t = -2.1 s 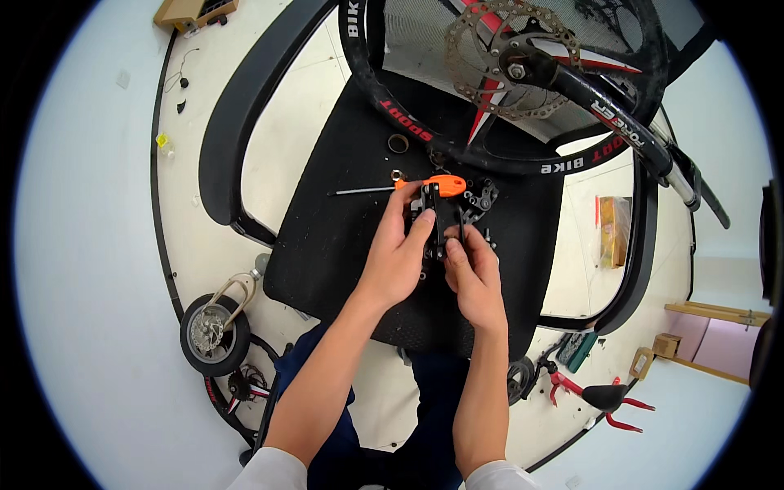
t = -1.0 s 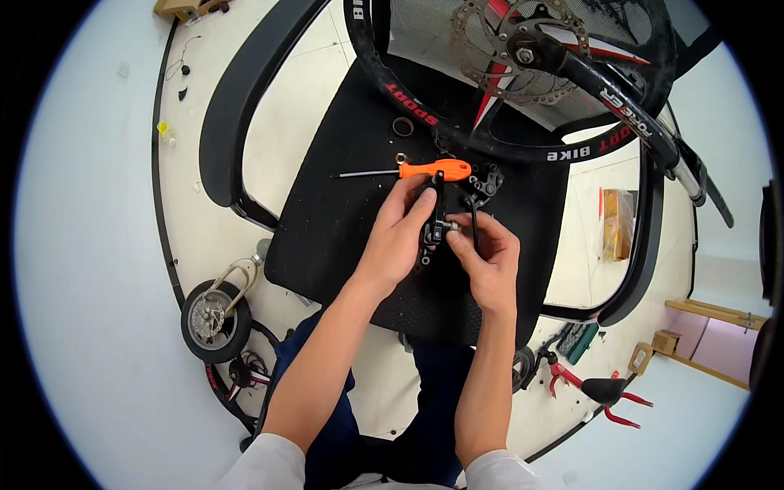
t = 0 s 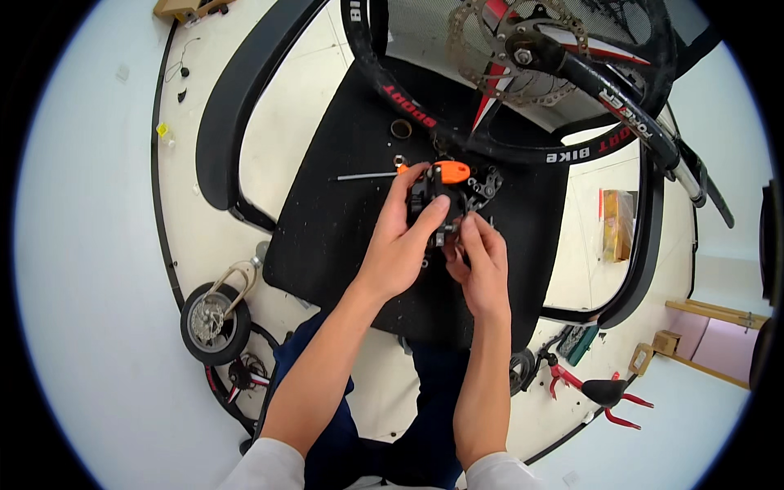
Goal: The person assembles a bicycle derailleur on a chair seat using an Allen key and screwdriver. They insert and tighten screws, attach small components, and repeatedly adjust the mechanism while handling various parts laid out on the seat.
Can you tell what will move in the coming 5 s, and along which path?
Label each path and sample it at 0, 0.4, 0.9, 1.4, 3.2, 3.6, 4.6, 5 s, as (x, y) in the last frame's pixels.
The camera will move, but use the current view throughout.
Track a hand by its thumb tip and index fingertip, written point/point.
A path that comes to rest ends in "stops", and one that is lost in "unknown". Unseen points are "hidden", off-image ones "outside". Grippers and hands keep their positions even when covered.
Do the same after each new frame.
black metal bicycle mechanism (derailleur or brake caliper): (437, 209) (434, 212) (440, 209) (438, 211) (445, 212) (454, 215) (436, 220) (439, 220)
black L-shaped Allen key: (467, 214) (477, 217) (471, 209) (476, 212) (479, 220) (484, 218) (520, 221) (516, 221)
left hand: (443, 199)/(434, 170) (437, 192)/(427, 167) (444, 193)/(433, 163) (439, 199)/(425, 170) (449, 222)/(435, 172) (457, 225)/(437, 183) (446, 236)/(446, 202) (450, 239)/(447, 205)
right hand: (462, 222)/(452, 240) (454, 224)/(456, 217) (456, 223)/(452, 225) (460, 221)/(454, 245) (453, 226)/(457, 220) (462, 230)/(462, 224) (531, 216)/(516, 213) (525, 216)/(508, 214)

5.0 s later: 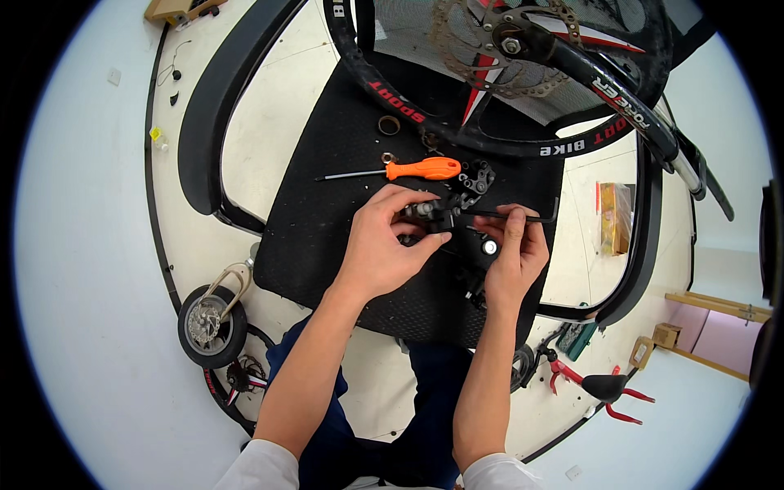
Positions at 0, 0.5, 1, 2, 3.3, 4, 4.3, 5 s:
black metal bicycle mechanism (derailleur or brake caliper): (429, 217) (409, 215) (414, 215) (419, 215) (423, 212) (416, 206) (427, 205) (426, 211)
black L-shaped Allen key: (508, 216) (490, 221) (490, 221) (493, 219) (478, 231) (471, 272) (467, 290) (474, 226)
left hand: (440, 237)/(436, 201) (420, 189)/(422, 200) (423, 194)/(428, 198) (431, 196)/(433, 192) (440, 203)/(431, 181) (418, 189)/(418, 186) (429, 198)/(418, 178) (429, 193)/(429, 183)
right hand: (518, 210)/(501, 209) (506, 213)/(484, 215) (486, 212)/(473, 221) (472, 215)/(471, 208) (449, 222)/(445, 229) (471, 221)/(457, 241) (480, 214)/(486, 256) (463, 227)/(461, 249)

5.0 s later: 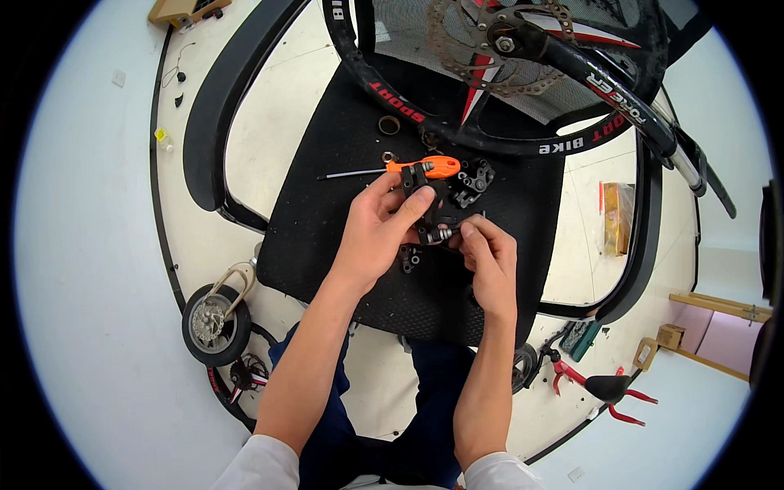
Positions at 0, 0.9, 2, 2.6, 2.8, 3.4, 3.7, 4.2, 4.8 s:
black metal bicycle mechanism (derailleur or brake caliper): (425, 209) (441, 214) (430, 206) (432, 206) (431, 207) (429, 198) (426, 214) (422, 207) (426, 201)
black L-shaped Allen key: (473, 224) (483, 226) (464, 202) (461, 174) (467, 175) (473, 200) (471, 180) (478, 208) hidden
left hand: (427, 191)/(428, 182) (431, 198)/(443, 189) (418, 185)/(429, 174) (428, 189)/(436, 173) (429, 192)/(436, 177) (415, 184)/(422, 172) (419, 191)/(429, 187) (418, 189)/(419, 180) (423, 192)/(419, 176)
right hand: (462, 225)/(460, 247) (499, 209)/(492, 202) (523, 194)/(450, 193) (488, 199)/(469, 176) (503, 209)/(472, 194) (475, 210)/(464, 188) (483, 216)/(474, 198) (476, 212)/(487, 206) (451, 224)/(448, 219)

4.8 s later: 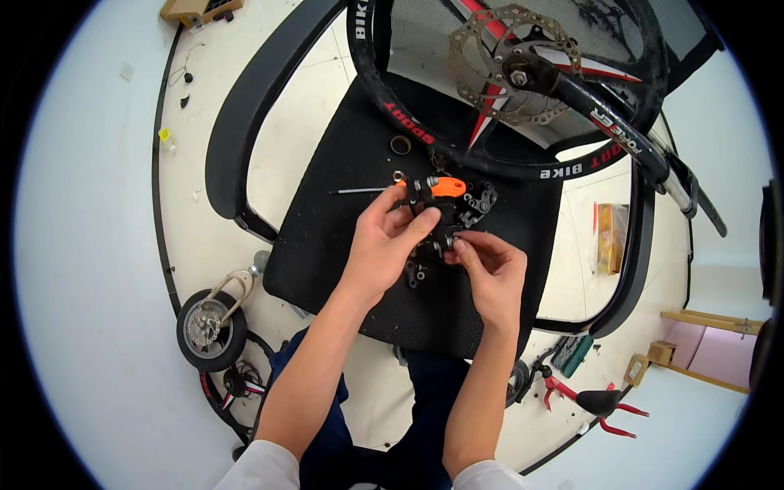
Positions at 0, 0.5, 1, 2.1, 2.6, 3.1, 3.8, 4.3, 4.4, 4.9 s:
black metal bicycle mechanism (derailleur or brake caliper): (434, 219) (443, 209) (445, 215) (448, 237) (447, 233) (433, 234) (418, 241) (418, 239) (418, 238) (425, 248)
black L-shaped Allen key: hidden hidden hidden hidden hidden hidden (481, 236) (481, 232) (481, 231) (501, 234)
left hand: (433, 211)/(429, 195) (443, 227)/(432, 194) (441, 242)/(428, 199) (435, 230)/(439, 221) (437, 219)/(438, 218) (416, 226)/(421, 227) (411, 212)/(421, 217) (410, 214)/(422, 219) (411, 213)/(423, 219) (418, 219)/(431, 225)
right hand: (456, 242)/(454, 237) (462, 231)/(459, 232) (471, 241)/(471, 230) (432, 244)/(445, 227) (440, 242)/(453, 224) (447, 249)/(455, 243) (500, 239)/(497, 236) (503, 238)/(500, 235) (501, 237)/(499, 234) (517, 237)/(514, 230)

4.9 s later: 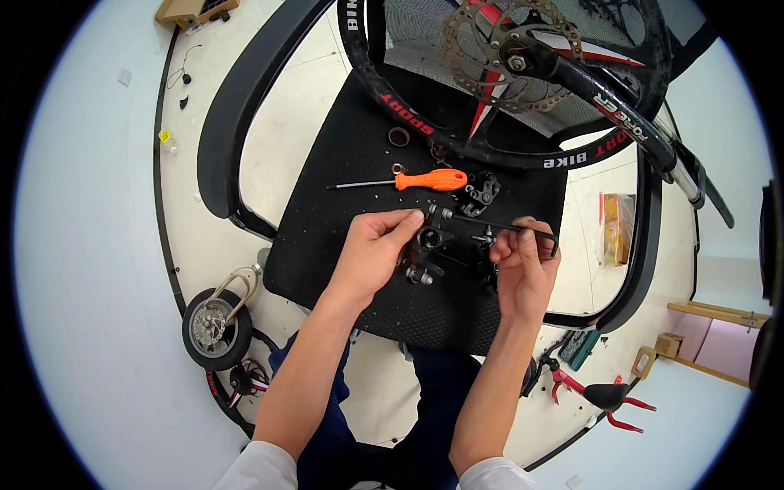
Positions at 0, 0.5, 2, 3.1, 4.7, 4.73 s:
black metal bicycle mechanism (derailleur or brake caliper): (426, 243) (453, 239) (458, 240) (462, 239) (447, 246) (448, 247)
black L-shaped Allen key: (503, 227) (521, 222) (523, 219) (524, 235) (413, 201) (413, 201)
left hand: (418, 213)/(432, 218) (438, 217)/(445, 209) (442, 219)/(447, 207) (441, 223)/(443, 209) (433, 232)/(441, 214) (433, 232)/(441, 214)
right hand: (521, 230)/(517, 222) (520, 223)/(518, 212) (508, 210)/(506, 203) (496, 228)/(496, 220) (466, 233)/(463, 228) (467, 232)/(465, 227)

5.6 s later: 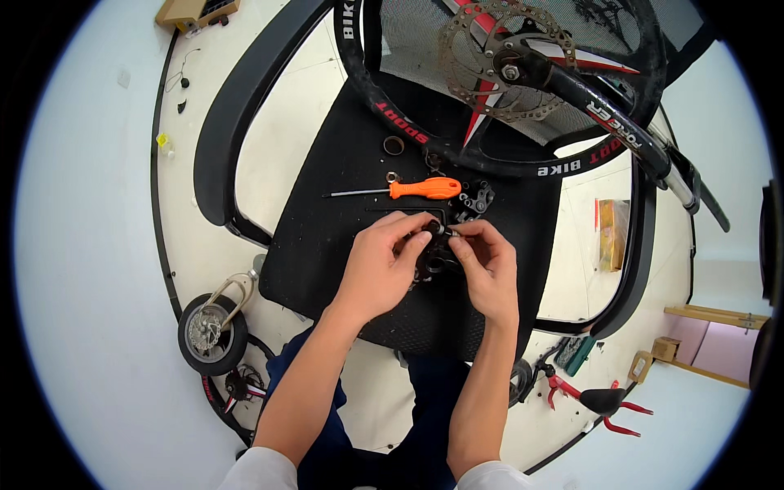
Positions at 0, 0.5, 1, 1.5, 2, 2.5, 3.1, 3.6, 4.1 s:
black metal bicycle mechanism (derailleur or brake caliper): (437, 247) (434, 249) (434, 253) (433, 253) (436, 252) (435, 252) (422, 245) (426, 240) (427, 233)
left hand: (426, 235)/(431, 219) (423, 241)/(428, 227) (426, 237)/(426, 230) (427, 235)/(428, 229) (428, 234)/(430, 229) (427, 233)/(429, 226) (407, 219)/(410, 220) (423, 236)/(423, 233) (424, 231)/(427, 232)
right hand: (453, 241)/(453, 235) (451, 234)/(451, 244) (447, 244)/(453, 240) (454, 234)/(453, 234) (455, 239)/(460, 232) (446, 245)/(453, 235) (418, 263)/(431, 235) (454, 227)/(461, 216) (452, 228)/(451, 238)

